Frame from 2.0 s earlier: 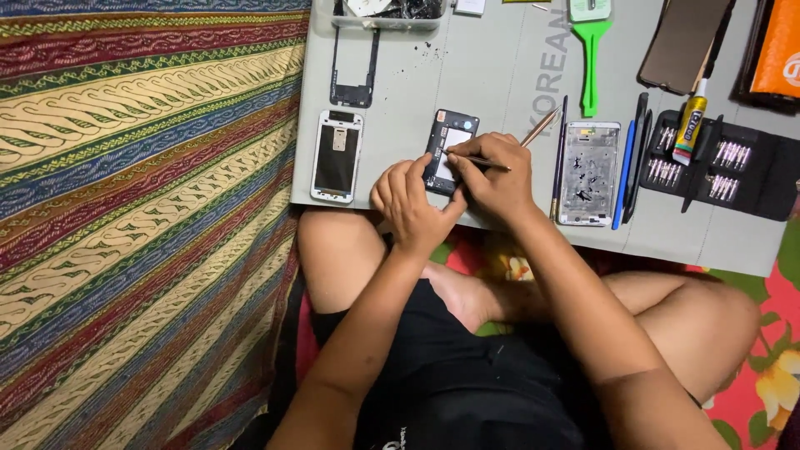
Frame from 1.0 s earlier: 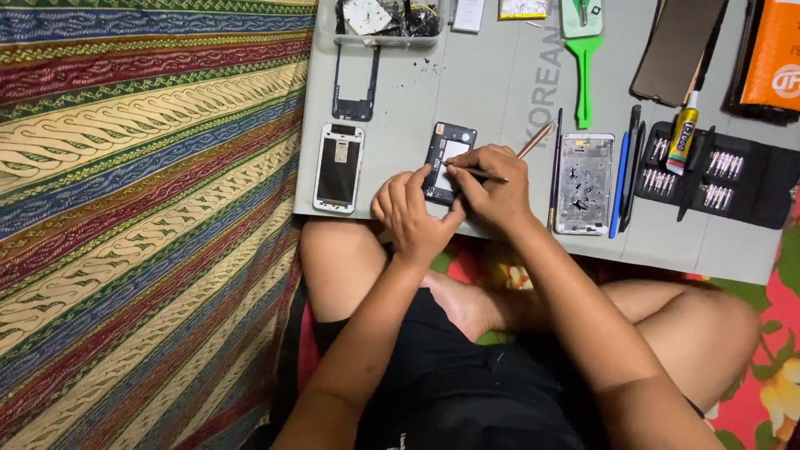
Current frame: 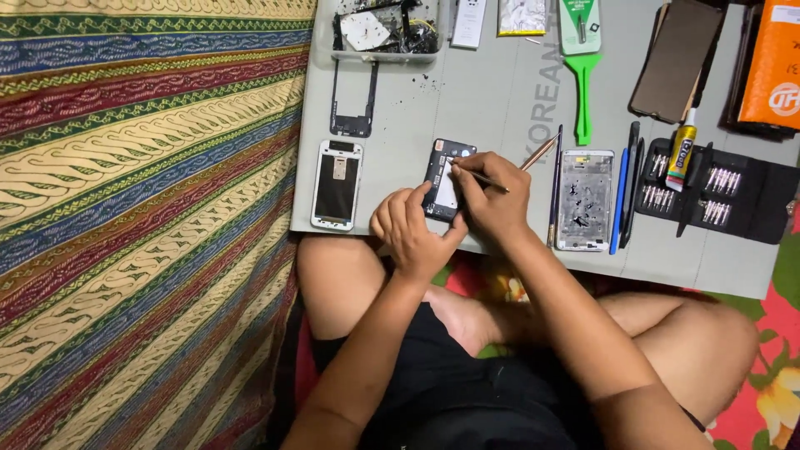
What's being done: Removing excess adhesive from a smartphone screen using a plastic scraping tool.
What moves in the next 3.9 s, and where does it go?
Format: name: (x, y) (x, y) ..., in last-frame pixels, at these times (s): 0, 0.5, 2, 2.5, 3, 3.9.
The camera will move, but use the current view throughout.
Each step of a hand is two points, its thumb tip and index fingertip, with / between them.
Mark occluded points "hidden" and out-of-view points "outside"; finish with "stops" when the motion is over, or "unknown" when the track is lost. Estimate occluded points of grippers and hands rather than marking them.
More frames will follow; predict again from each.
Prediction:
metal tweezers: (480, 177) (479, 178) (503, 175) (501, 176) (500, 177) (494, 180)
right hand: (454, 167)/(460, 165) (453, 167)/(459, 166) (482, 155)/(488, 161) (481, 158)/(484, 163) (479, 160)/(482, 164) (472, 162)/(476, 170)

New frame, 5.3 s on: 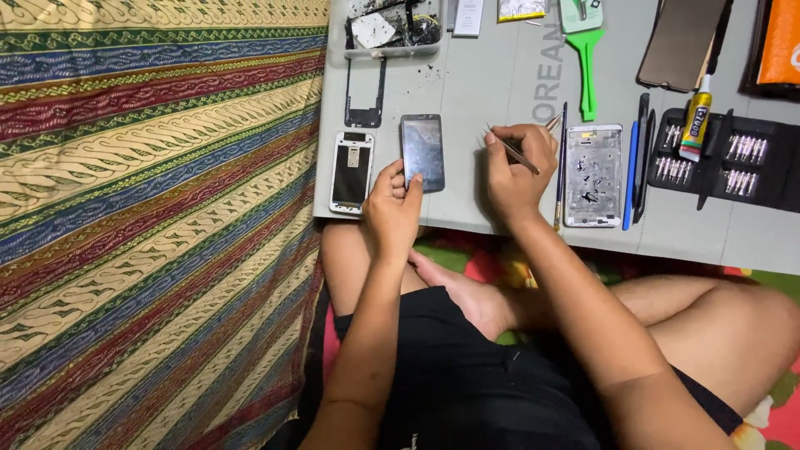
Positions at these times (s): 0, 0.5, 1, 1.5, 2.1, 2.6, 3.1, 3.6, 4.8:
black smartphone with open back: (422, 153) (429, 147) (469, 146) (492, 82) (490, 74) stops
metal tweezers: (512, 151) (517, 151) (529, 148) (537, 153) (531, 151) (527, 151) (659, 163) (660, 201) (688, 204)
silver phone frame with adhesive residue: (594, 175) (594, 175) (594, 175) (594, 175) (594, 175) (594, 175) (594, 175) (594, 175) (608, 184)
left hand: (414, 181)/(401, 165) (428, 174)/(412, 156) (486, 172)/(479, 158) (509, 117)/(504, 93) (509, 107)/(503, 96) (504, 118)/(513, 109) (540, 118)/(524, 113) (558, 132)/(535, 124) (600, 235)/(651, 134)
right hand: (491, 133)/(498, 137) (497, 130)/(502, 133) (514, 126)/(518, 132) (526, 127)/(524, 132) (517, 128)/(518, 130) (513, 129)/(514, 129) (631, 133)/(640, 115) (632, 179)/(643, 177) (669, 174)/(677, 180)

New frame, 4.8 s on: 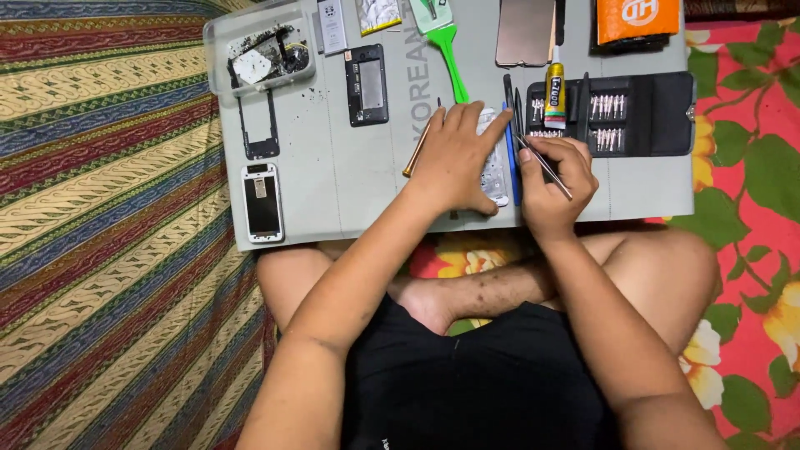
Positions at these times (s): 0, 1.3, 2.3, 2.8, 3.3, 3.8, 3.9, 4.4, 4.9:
metal tweezers: (546, 169) (396, 215) (425, 216) (405, 222) (393, 226) (398, 220) (411, 217) (419, 229) hidden
silver phone frame with adhesive residue: (492, 162) (351, 183) (366, 178) (364, 175) (366, 176) (366, 175) (368, 177) (367, 185) (359, 202)
left hand: (493, 213)/(508, 110) (379, 240)/(319, 155) (398, 224)/(349, 144) (398, 222)/(350, 144) (395, 222)/(351, 144) (396, 221)/(339, 141) (399, 220)/(336, 138) (308, 192)/(368, 169) (299, 212)/(353, 185)
right hand: (523, 145)/(532, 149) (367, 230)/(377, 189) (408, 207)/(409, 167) (385, 213)/(381, 198) (375, 211)/(379, 197) (380, 202)/(379, 189) (393, 197)/(391, 183) (395, 209)/(396, 194) (431, 169)/(454, 116)

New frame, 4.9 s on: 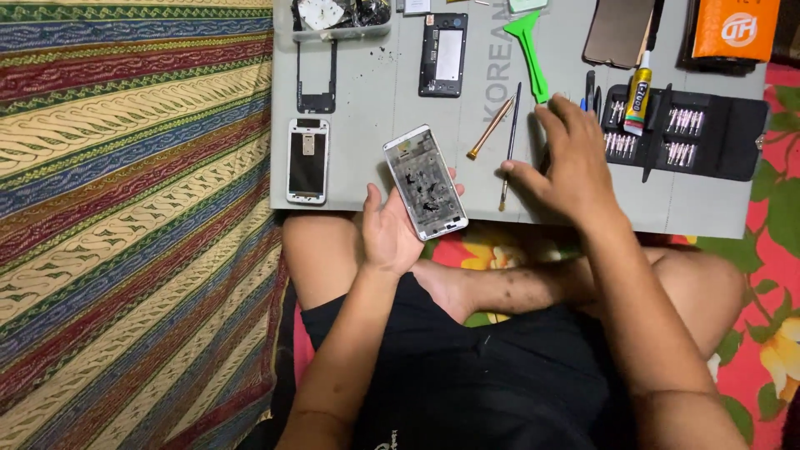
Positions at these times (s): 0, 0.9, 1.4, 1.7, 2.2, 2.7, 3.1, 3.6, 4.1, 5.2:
silver phone frame with adhesive residue: (425, 183) (448, 200) (459, 206) (454, 207) (452, 213) (451, 214) (451, 216) (447, 215) stops
green plastic scraper: (530, 55) (515, 64) (524, 190) (514, 205) (500, 211) (495, 212) (494, 213) (490, 214) (487, 216) (481, 213)
left hand: (366, 183)/(424, 164) (407, 207)/(453, 178) (415, 188)/(472, 180) (414, 189)/(473, 190) (415, 192)/(476, 207) (415, 192)/(476, 215) (416, 194)/(476, 214) (410, 189)/(471, 209) (409, 191)/(470, 214) (414, 195)/(466, 216)
right hand: (505, 161)/(538, 110) (530, 85)/(531, 78) (520, 194)/(518, 195) (510, 207)/(500, 198) (496, 212)/(486, 203) (494, 213)/(484, 204) (493, 217)/(483, 204) (490, 218)/(476, 207) (487, 222)/(476, 211) (483, 220)/(470, 209)

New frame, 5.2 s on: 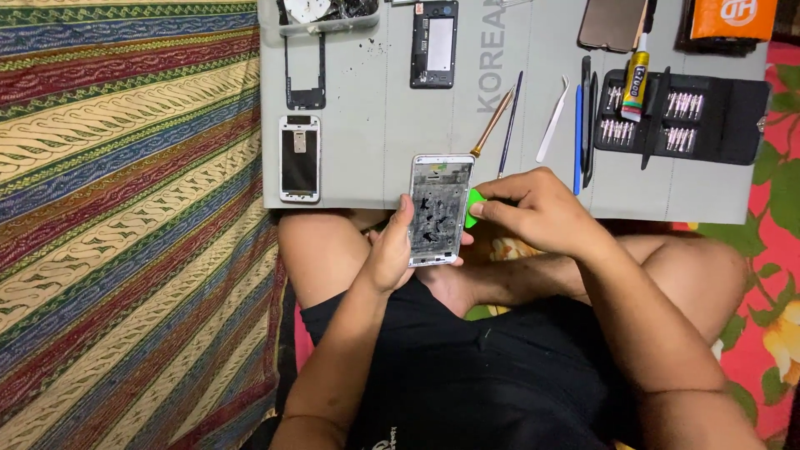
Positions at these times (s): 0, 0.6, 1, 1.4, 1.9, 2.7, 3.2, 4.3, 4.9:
silver phone frame with adhesive residue: (439, 210) (443, 213) (438, 214) (435, 209) (450, 205) (415, 199) (439, 199) (440, 201) (431, 197)
green plastic scraper: (476, 204) (473, 206) (473, 209) (470, 205) (470, 198) (485, 179) (465, 193) (466, 188) (459, 190)
left hand: (407, 188)/(462, 207) (414, 196)/(458, 218) (405, 189)/(460, 212) (402, 185)/(456, 204) (426, 204)/(456, 211) (383, 195)/(438, 185) (419, 238)/(439, 177) (422, 240)/(438, 175) (411, 235)/(429, 174)
right hand: (478, 211)/(465, 200) (473, 215)/(463, 199) (473, 216)/(459, 204) (469, 207)/(460, 202) (470, 203)/(468, 192) (482, 186)/(473, 160) (476, 203)/(452, 184) (478, 199)/(454, 181) (472, 203)/(448, 188)

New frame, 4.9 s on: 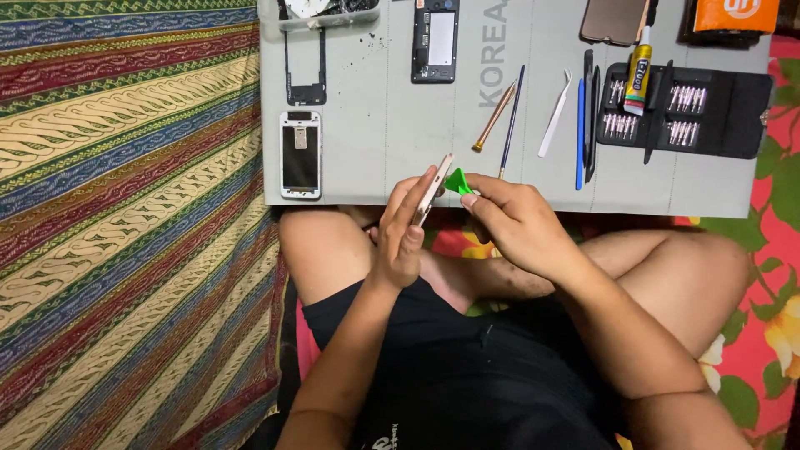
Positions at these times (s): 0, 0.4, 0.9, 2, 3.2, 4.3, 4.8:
silver phone frame with adhesive residue: (432, 191) (442, 195) (439, 194) (455, 195) (452, 194) (461, 179) (445, 192)
green plastic scraper: (460, 185) (463, 189) (461, 189) (480, 186) (468, 190) hidden (459, 204)
left hand: (413, 229)/(431, 168) (425, 234)/(438, 171) (415, 227)/(442, 173) (437, 230)/(456, 174) (432, 233)/(447, 170) (446, 220)/(460, 156) (417, 207)/(457, 165)
right hand: (474, 198)/(449, 183) (474, 199)/(451, 185) (475, 196)/(449, 178) (493, 199)/(466, 176) (472, 194)/(448, 174) (464, 200)/(460, 213) (473, 213)/(453, 207)

